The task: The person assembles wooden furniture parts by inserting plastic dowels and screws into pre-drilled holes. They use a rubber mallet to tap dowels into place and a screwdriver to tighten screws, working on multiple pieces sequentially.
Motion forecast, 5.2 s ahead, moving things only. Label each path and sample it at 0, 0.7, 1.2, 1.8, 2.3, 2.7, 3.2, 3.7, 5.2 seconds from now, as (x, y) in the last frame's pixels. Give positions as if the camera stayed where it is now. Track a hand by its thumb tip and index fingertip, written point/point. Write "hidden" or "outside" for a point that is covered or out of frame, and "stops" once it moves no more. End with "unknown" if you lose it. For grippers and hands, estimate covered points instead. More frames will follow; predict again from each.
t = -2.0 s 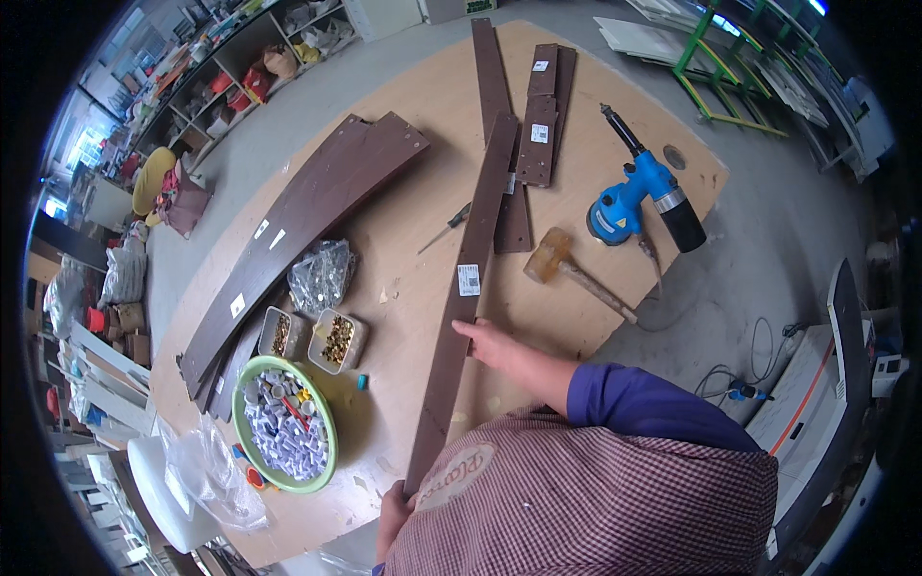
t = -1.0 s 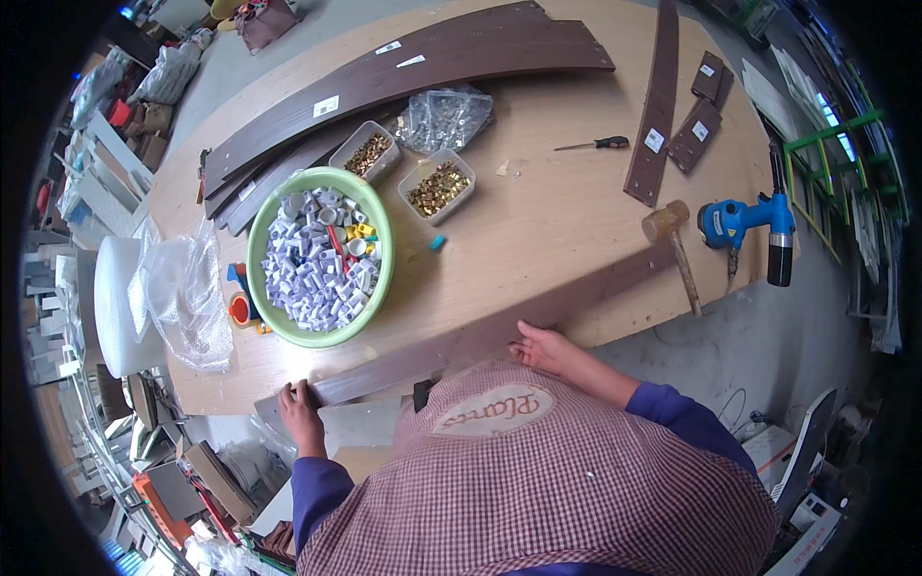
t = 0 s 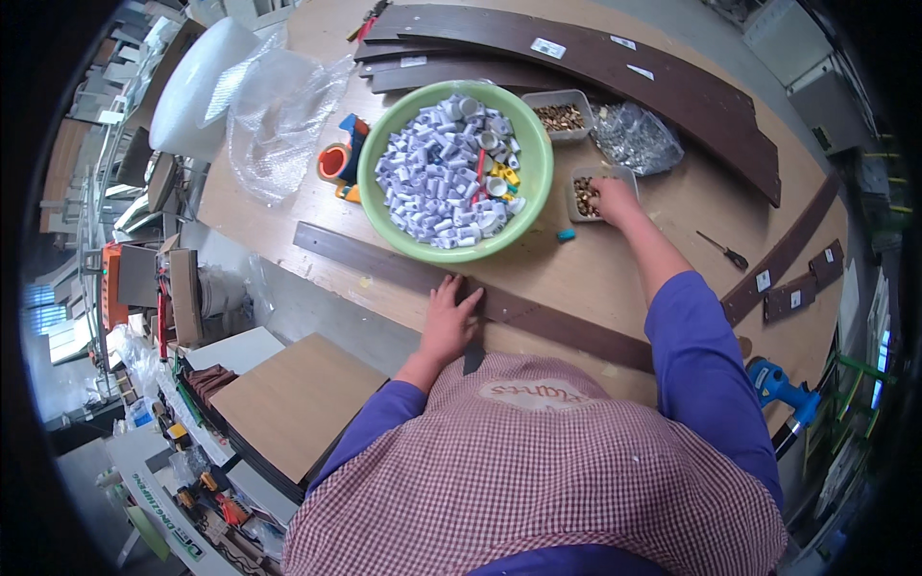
long narrow dark brown wooden plank: (487, 302) (599, 338) (599, 338) (541, 319) (513, 308) (507, 307) stops
left hand: (473, 322)/(480, 290) (531, 299)/(550, 309) (513, 303)/(517, 309) (464, 304)/(469, 305) (488, 303)/(488, 298) (493, 308)/(490, 303) (493, 304)/(486, 301) (475, 297)/(479, 303) (466, 341)/(473, 349)
right hand: (589, 200)/(592, 190) (535, 335)/(529, 327) (672, 377)/(676, 370) (676, 372)/(680, 373) (674, 382)/(682, 367) (671, 385)/(682, 368) (673, 385)/(682, 370) (662, 367)/(667, 355) (519, 364)/(521, 360)

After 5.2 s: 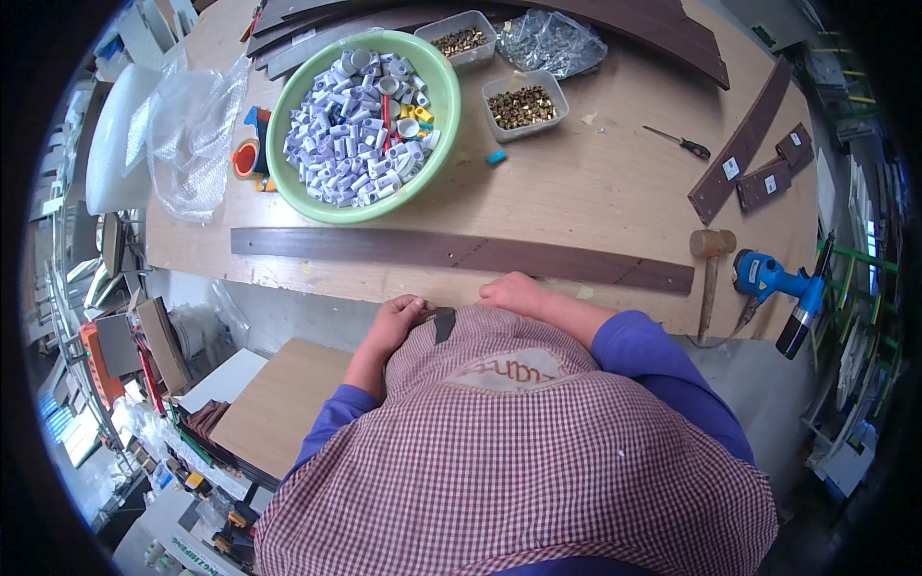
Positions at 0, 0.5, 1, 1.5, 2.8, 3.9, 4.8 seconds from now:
blue and black pneumatic rivet gun: (789, 287) (789, 287) (789, 287) (789, 287) (789, 287) (765, 337) (720, 321)
left hand: (422, 299)/(432, 306) (419, 275)/(436, 275) (348, 255)/(359, 258) (257, 243)/(259, 250) (474, 77)/(485, 98) (535, 278)/(548, 232) (560, 282)/(555, 233)
right hand: (486, 310)/(488, 305) (447, 280)/(442, 269) (412, 273)/(405, 254) (514, 260)/(514, 253) (526, 272)/(530, 259) (759, 302)/(755, 304) (694, 336)/(703, 308)

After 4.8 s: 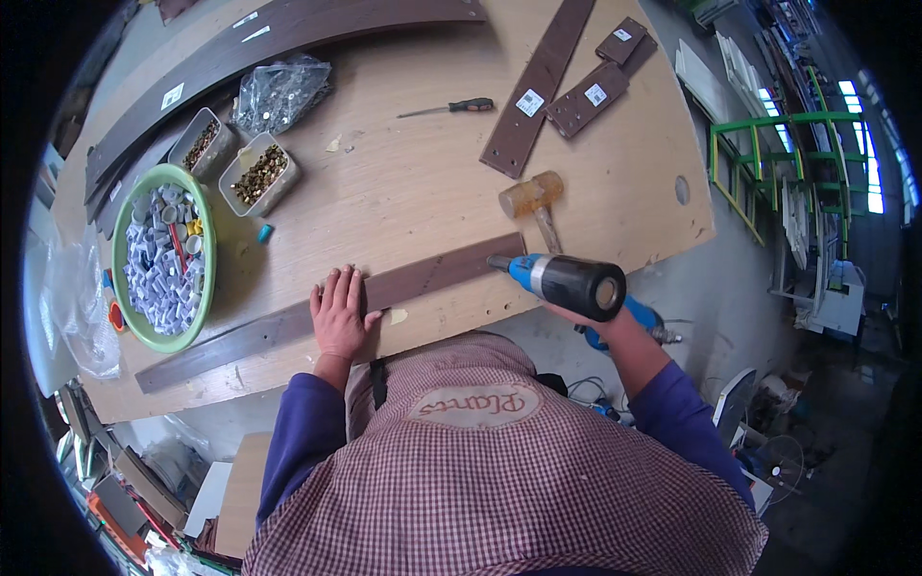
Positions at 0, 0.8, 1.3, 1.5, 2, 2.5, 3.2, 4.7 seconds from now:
long narrow dark brown wooden plank: (366, 295) (366, 295) (366, 295) (366, 295) (366, 295) (366, 295) (366, 295) (380, 272)
blue and black pneumatic rivet gun: (562, 282) (564, 281) (326, 367) (299, 370) (320, 368) (314, 367) (207, 405) (151, 403)
left hand: (381, 312)/(354, 270) (340, 318)/(305, 285) (296, 354)/(271, 316) (282, 358)/(256, 319) (279, 358)/(257, 321) (281, 358)/(259, 320) (178, 387)/(163, 385) (191, 377)/(174, 366)
right hand: (545, 306)/(541, 273) (558, 305)/(545, 276) (357, 384)/(350, 352) (334, 384)/(318, 355) (350, 384)/(331, 356) (332, 370)/(330, 347) (249, 418)/(233, 389) (181, 398)/(170, 390)

